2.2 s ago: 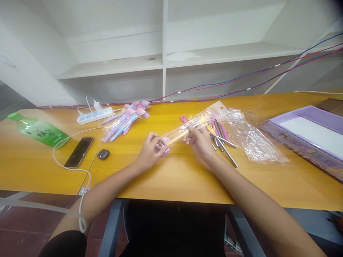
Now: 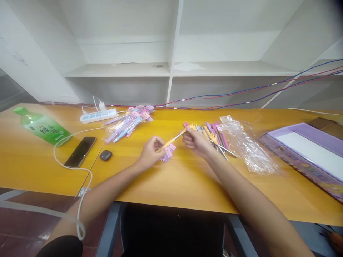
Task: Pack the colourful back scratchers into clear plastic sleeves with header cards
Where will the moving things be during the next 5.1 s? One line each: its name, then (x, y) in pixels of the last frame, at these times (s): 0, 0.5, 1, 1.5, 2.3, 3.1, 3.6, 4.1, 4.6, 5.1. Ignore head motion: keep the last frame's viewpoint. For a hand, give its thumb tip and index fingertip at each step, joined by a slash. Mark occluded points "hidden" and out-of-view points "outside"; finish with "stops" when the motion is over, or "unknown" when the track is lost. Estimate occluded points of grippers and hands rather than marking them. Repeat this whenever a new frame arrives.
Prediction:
yellow back scratcher: (178, 136) (181, 142) (266, 112) (179, 149) (214, 137) (225, 149) (228, 152) stops
yellow handle grip: (167, 144) (169, 147) (168, 157) (175, 153) hidden hidden hidden hidden hidden hidden
blue back scratcher: hidden hidden hidden hidden hidden (127, 131) (146, 141) (163, 178) stops
blue handle grip: hidden hidden hidden hidden hidden hidden (138, 155) (160, 199) stops
clear plastic sleeve: hidden hidden hidden hidden hidden (127, 131) (147, 138) (160, 179) stops
pink header card: hidden hidden hidden hidden hidden hidden (161, 118) (169, 146) stops
left hand: (168, 147)/(163, 144) (173, 150)/(169, 156) (172, 152)/(163, 163) (173, 147)/(173, 149) (138, 130)/(139, 125) (133, 130)/(130, 126) (151, 139)/(147, 136) (173, 152)/(172, 149) (173, 160)/(174, 152) (172, 161)/(174, 156)
right hand: (185, 130)/(184, 134) (177, 138)/(178, 147) (269, 101)/(266, 116) (177, 140)/(173, 151) (209, 131)/(212, 127) (204, 129)/(203, 125) (186, 134)/(184, 132) (170, 149)/(176, 144) (173, 150)/(171, 149) (173, 150)/(172, 152)

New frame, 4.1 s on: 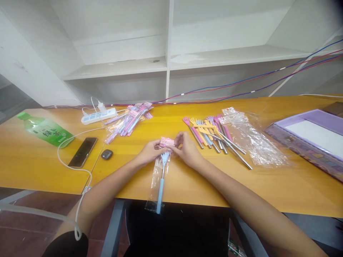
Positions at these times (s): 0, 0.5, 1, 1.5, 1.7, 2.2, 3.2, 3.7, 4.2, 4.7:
blue back scratcher: (163, 175) (164, 176) (164, 176) (155, 172) (154, 172) (152, 169) (187, 134) (187, 133) (186, 135) (189, 134)
blue handle grip: (160, 196) (161, 197) (160, 197) (144, 189) (144, 189) (145, 186) (176, 147) (177, 146) (174, 149) (179, 146)
clear plastic sleeve: (159, 176) (160, 178) (161, 178) (151, 171) (152, 172) (149, 170) (192, 127) (193, 126) (191, 128) (195, 127)
pink header card: (167, 143) (167, 144) (169, 144) (172, 146) (172, 145) (186, 132) hidden hidden hidden hidden
left hand: (171, 149)/(171, 145) (172, 156)/(173, 149) (171, 157)/(174, 152) (171, 156)/(174, 146) (169, 156)/(172, 145) (166, 150)/(165, 141) (168, 150)/(171, 140) (168, 149)/(171, 145) (168, 151)/(170, 150) (167, 151)/(179, 149)
right hand: (169, 145)/(175, 140) (171, 146)/(169, 146) (172, 146)/(171, 149) (181, 142)/(179, 145) (181, 142)/(177, 145) (188, 129)/(190, 133) (185, 131)/(187, 134) (185, 132)/(187, 136) (183, 136)/(184, 139) (187, 130)/(191, 134)

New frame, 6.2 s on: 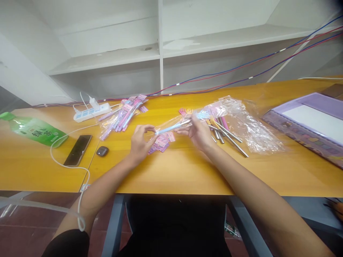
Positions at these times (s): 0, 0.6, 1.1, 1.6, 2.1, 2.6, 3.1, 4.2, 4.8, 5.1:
blue back scratcher: (185, 124) (178, 126) (175, 121) (173, 118) (172, 125) (178, 126) (246, 97) (210, 119) (217, 128) (218, 131)
blue handle grip: (169, 129) (163, 128) (163, 127) (162, 126) (160, 133) (165, 137) (169, 142) hidden hidden hidden
clear plastic sleeve: (190, 121) hidden hidden (239, 113) hidden hidden hidden hidden hidden hidden
left hand: (158, 135)/(154, 128) (153, 134)/(149, 132) (154, 133)/(149, 135) (154, 134)/(149, 135) (158, 139)/(157, 134) (167, 141)/(164, 148) (168, 141)/(164, 151) (135, 126)/(140, 121) (130, 125)/(127, 119) (129, 123)/(126, 119)

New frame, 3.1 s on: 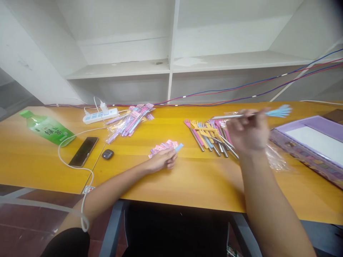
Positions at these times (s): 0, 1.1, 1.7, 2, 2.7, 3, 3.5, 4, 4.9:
blue back scratcher: (253, 114) (216, 131) (222, 140) (223, 143) (226, 152) stops
second blue back scratcher: hidden hidden hidden (128, 131) (178, 137) (165, 162) (155, 169) (160, 172) (153, 169)
second blue handle grip: hidden hidden hidden hidden (164, 144) (158, 176) (145, 186) (150, 188) (142, 183)
clear plastic sleeve: hidden hidden hidden (128, 131) (178, 137) (164, 160) (152, 170) (155, 172) (151, 169)
pink and white header card: hidden hidden hidden hidden (198, 127) (179, 135) (169, 143) (171, 145) (174, 146)
left hand: (175, 149)/(170, 159) (143, 132)/(147, 127) (137, 130)/(135, 124) (136, 128)/(134, 124) (164, 148)/(169, 139) (169, 145)/(171, 141) (172, 150)/(171, 147) (172, 157)/(173, 154) (169, 155)/(175, 148)
right hand: (263, 102)/(250, 121) (208, 124)/(211, 124) (212, 123)/(216, 122) (209, 124)/(206, 127) (188, 130)/(184, 129) (167, 155)/(166, 159) (172, 147)/(173, 147) (175, 147)/(175, 148) (185, 141)/(179, 143)

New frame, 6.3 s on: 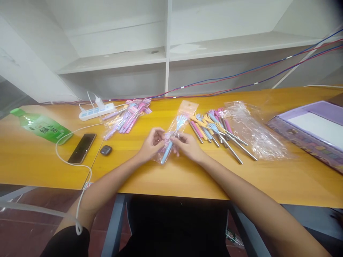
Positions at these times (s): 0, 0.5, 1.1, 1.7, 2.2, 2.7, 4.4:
second blue back scratcher: (174, 137) (186, 129) (194, 123) (193, 124) (191, 125) (189, 125) (184, 121)
second blue handle grip: (167, 152) (176, 144) (182, 134) (179, 135) (177, 132) (174, 131) (168, 128)
clear plastic sleeve: (177, 130) (191, 122) (198, 119) (202, 116) (197, 122) (195, 124) (258, 108)
left hand: (167, 141)/(165, 134) (170, 143)/(169, 142) (167, 142)/(165, 145) (165, 140)/(166, 144) (166, 139)/(167, 134) (164, 138)/(164, 134) (159, 133)/(155, 136)
right hand: (170, 139)/(171, 142) (181, 129)/(184, 134) (191, 120)/(192, 127) (189, 123)/(190, 127) (189, 121)/(190, 126) (192, 118)/(191, 124) (260, 97)/(264, 97)

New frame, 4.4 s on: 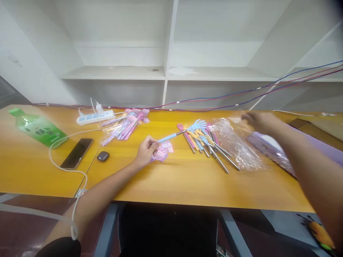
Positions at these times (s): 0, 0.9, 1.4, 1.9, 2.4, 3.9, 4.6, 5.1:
second blue back scratcher: (181, 132) (179, 137) (250, 123) (172, 151) (185, 144) hidden (189, 145) (189, 145)
second blue handle grip: (167, 138) (167, 144) (162, 144) (164, 144) hidden hidden hidden hidden
pink back scratcher in sleeve: hidden hidden hidden hidden hidden (172, 138) (150, 169) (151, 170)
left hand: (159, 141)/(154, 145) (166, 148)/(163, 152) (163, 143)/(159, 151) (164, 145)/(165, 148) (149, 140)/(152, 137) (157, 145)/(162, 139) (165, 148)/(165, 150) (167, 152)/(166, 157)
right hand: (240, 117)/(243, 117) (174, 134)/(172, 142) (258, 109)/(245, 121) (162, 147)/(165, 146) (184, 139)/(182, 132) (179, 132)/(177, 136) (167, 147)/(170, 146) (167, 148)/(167, 150)

